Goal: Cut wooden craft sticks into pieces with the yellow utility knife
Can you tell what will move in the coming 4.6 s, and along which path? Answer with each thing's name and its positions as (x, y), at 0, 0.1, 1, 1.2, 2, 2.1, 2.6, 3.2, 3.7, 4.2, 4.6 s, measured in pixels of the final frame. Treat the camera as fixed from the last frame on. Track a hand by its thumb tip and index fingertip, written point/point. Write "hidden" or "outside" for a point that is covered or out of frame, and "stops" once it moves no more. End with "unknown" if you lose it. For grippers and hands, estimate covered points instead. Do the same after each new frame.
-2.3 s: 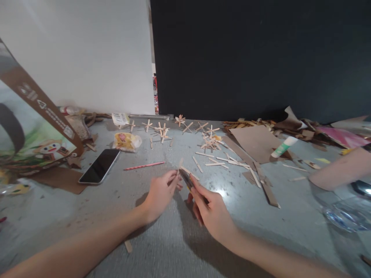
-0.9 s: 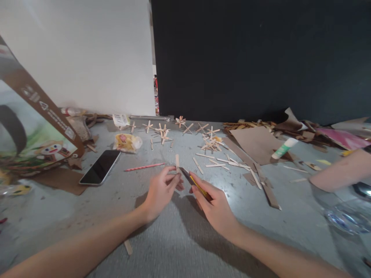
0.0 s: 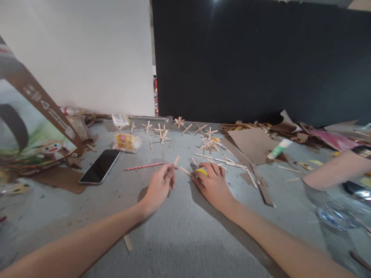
yellow utility knife: (201, 171) (202, 171) (205, 175) (205, 179) (204, 169) (204, 169) (211, 181) stops
flat wooden craft stick: (175, 164) (177, 164) (185, 169) (189, 175) (194, 178) (188, 170) (173, 161) (175, 162) (177, 165) stops
thin wooden stick piece: (185, 171) (186, 172) (191, 179) (187, 175) (187, 175) (188, 176) (179, 172) (179, 167) stops
left hand: (176, 167)/(177, 172) (177, 169)/(178, 173) (187, 176)/(185, 179) (191, 183)/(188, 187) (190, 184)/(188, 193) (183, 176)/(183, 183) (175, 165)/(174, 168) (175, 168)/(176, 165) (177, 169)/(178, 168) stops
right hand: (195, 176)/(193, 173) (195, 175)/(193, 177) (195, 173)/(194, 166) (194, 174)/(192, 169) (197, 173)/(199, 184) (199, 172)/(197, 181) (182, 173)/(185, 173) (180, 169)/(176, 175) (178, 171)/(175, 181) stops

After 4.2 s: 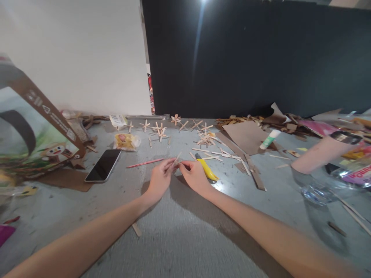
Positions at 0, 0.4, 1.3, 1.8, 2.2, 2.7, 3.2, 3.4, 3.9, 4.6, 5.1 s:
yellow utility knife: (207, 170) (207, 170) (207, 170) (207, 170) (207, 170) (207, 170) (207, 170) (207, 170) (207, 170) (199, 157) (194, 169)
thin wooden stick piece: (179, 163) (179, 163) (177, 165) (178, 164) (178, 162) (178, 162) (179, 163) (179, 162) (204, 159) hidden hidden
right hand: (179, 164)/(176, 174) (179, 165)/(176, 174) (178, 166)/(174, 175) (178, 166)/(175, 175) (178, 164)/(174, 172) (179, 165)/(176, 172) (181, 166)/(180, 176) (180, 166)/(179, 176) (210, 157)/(209, 161) (200, 161)/(198, 150) (200, 167)/(191, 158)

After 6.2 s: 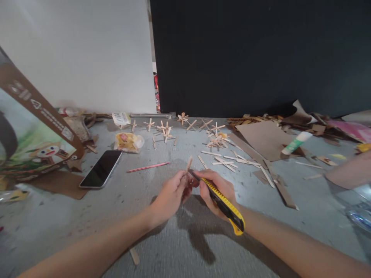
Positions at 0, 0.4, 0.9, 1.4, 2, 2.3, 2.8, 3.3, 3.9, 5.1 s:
yellow utility knife: (222, 202) (225, 201) (228, 163) (216, 161) (210, 161) (210, 161) (210, 160) (206, 162) (208, 163) (212, 165)
flat wooden craft stick: (188, 166) (188, 166) (198, 186) (195, 191) (196, 189) (196, 189) (197, 188) (196, 189) (197, 189) (196, 192)
left hand: (192, 174)/(191, 185) (189, 173)/(187, 180) (188, 184)/(193, 191) (188, 202)/(198, 192) (196, 208)/(204, 195) (198, 208)/(202, 194) (197, 208)/(203, 195) (198, 208)/(203, 195) (197, 207)/(203, 194) (202, 214)/(200, 212)
right hand: (202, 183)/(195, 177) (202, 180)/(199, 174) (208, 158)/(210, 156) (205, 162)/(214, 159) (201, 169)/(205, 161) (201, 169)/(206, 162) (200, 169)/(205, 163) (199, 172)/(200, 169) (199, 172)/(199, 168) (201, 171)/(204, 172)

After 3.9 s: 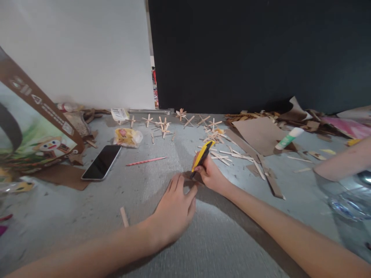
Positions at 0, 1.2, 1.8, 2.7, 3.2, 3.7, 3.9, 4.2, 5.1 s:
yellow utility knife: (202, 157) (206, 158) (205, 159) (204, 172) (208, 166) (214, 169) (220, 173) (218, 190) (214, 198)
flat wooden craft stick: (192, 181) (191, 184) (191, 184) (187, 179) (187, 163) (181, 157) (179, 157) (183, 159) (184, 161)
left hand: (191, 197)/(198, 186) (195, 203)/(194, 202) (195, 204)/(193, 205) (182, 181)/(180, 185) (182, 172)/(184, 178) (184, 166)/(181, 166) (184, 166)/(181, 165) (184, 169)/(186, 175) (182, 171)/(184, 181)
right hand: (194, 166)/(194, 161) (196, 165)/(199, 165) (195, 169)/(197, 169) (195, 169)/(193, 164) (198, 163)/(198, 159) (200, 160)/(196, 157) (205, 160)/(197, 158) (201, 174)/(194, 166) (196, 178)/(188, 172)

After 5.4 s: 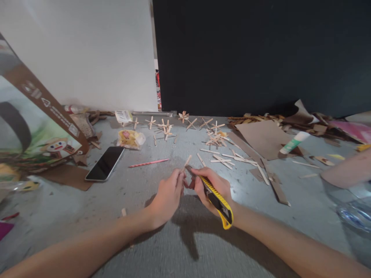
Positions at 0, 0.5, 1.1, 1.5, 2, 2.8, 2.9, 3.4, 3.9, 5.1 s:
yellow utility knife: (216, 200) (218, 196) (220, 183) (231, 183) (200, 183) (246, 185) (241, 166) (212, 146) (214, 142) (200, 171)
flat wooden craft stick: (187, 163) (186, 163) (184, 161) (183, 160) (188, 176) hidden hidden hidden hidden (177, 164)
left hand: (183, 174)/(185, 183) (183, 173)/(186, 183) (185, 172)/(185, 184) (184, 169)/(186, 178) (190, 179)/(192, 189) (181, 174)/(183, 173) (181, 174)/(184, 173) (180, 175)/(182, 172) (182, 174)/(183, 172) (171, 160)/(169, 163)
right hand: (198, 179)/(192, 175) (197, 176)/(193, 173) (200, 170)/(195, 170) (212, 168)/(200, 167) (193, 177)/(195, 179) (244, 188)/(252, 187) (236, 172)/(243, 173) (211, 154)/(215, 154) (209, 150)/(214, 152) (212, 175)/(207, 171)

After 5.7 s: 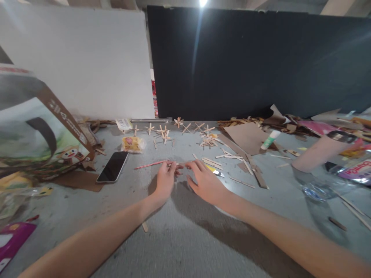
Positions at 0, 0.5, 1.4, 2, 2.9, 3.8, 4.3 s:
flat wooden craft stick: (179, 164) (185, 168) (187, 170) (188, 172) (173, 185) (164, 178) (164, 178)
red and white striped stick: (150, 165) (150, 165) (150, 165) (150, 165) hidden (181, 166) (181, 166)
left hand: (178, 160)/(175, 165) (182, 167)/(185, 167) (180, 169)/(183, 169) (188, 165)/(186, 169) (181, 171)/(178, 174) (125, 164)/(109, 154) (125, 163)/(107, 155)
right hand: (189, 176)/(182, 171) (208, 162)/(207, 166) (252, 163)/(252, 161) (189, 174)/(189, 170) unknown

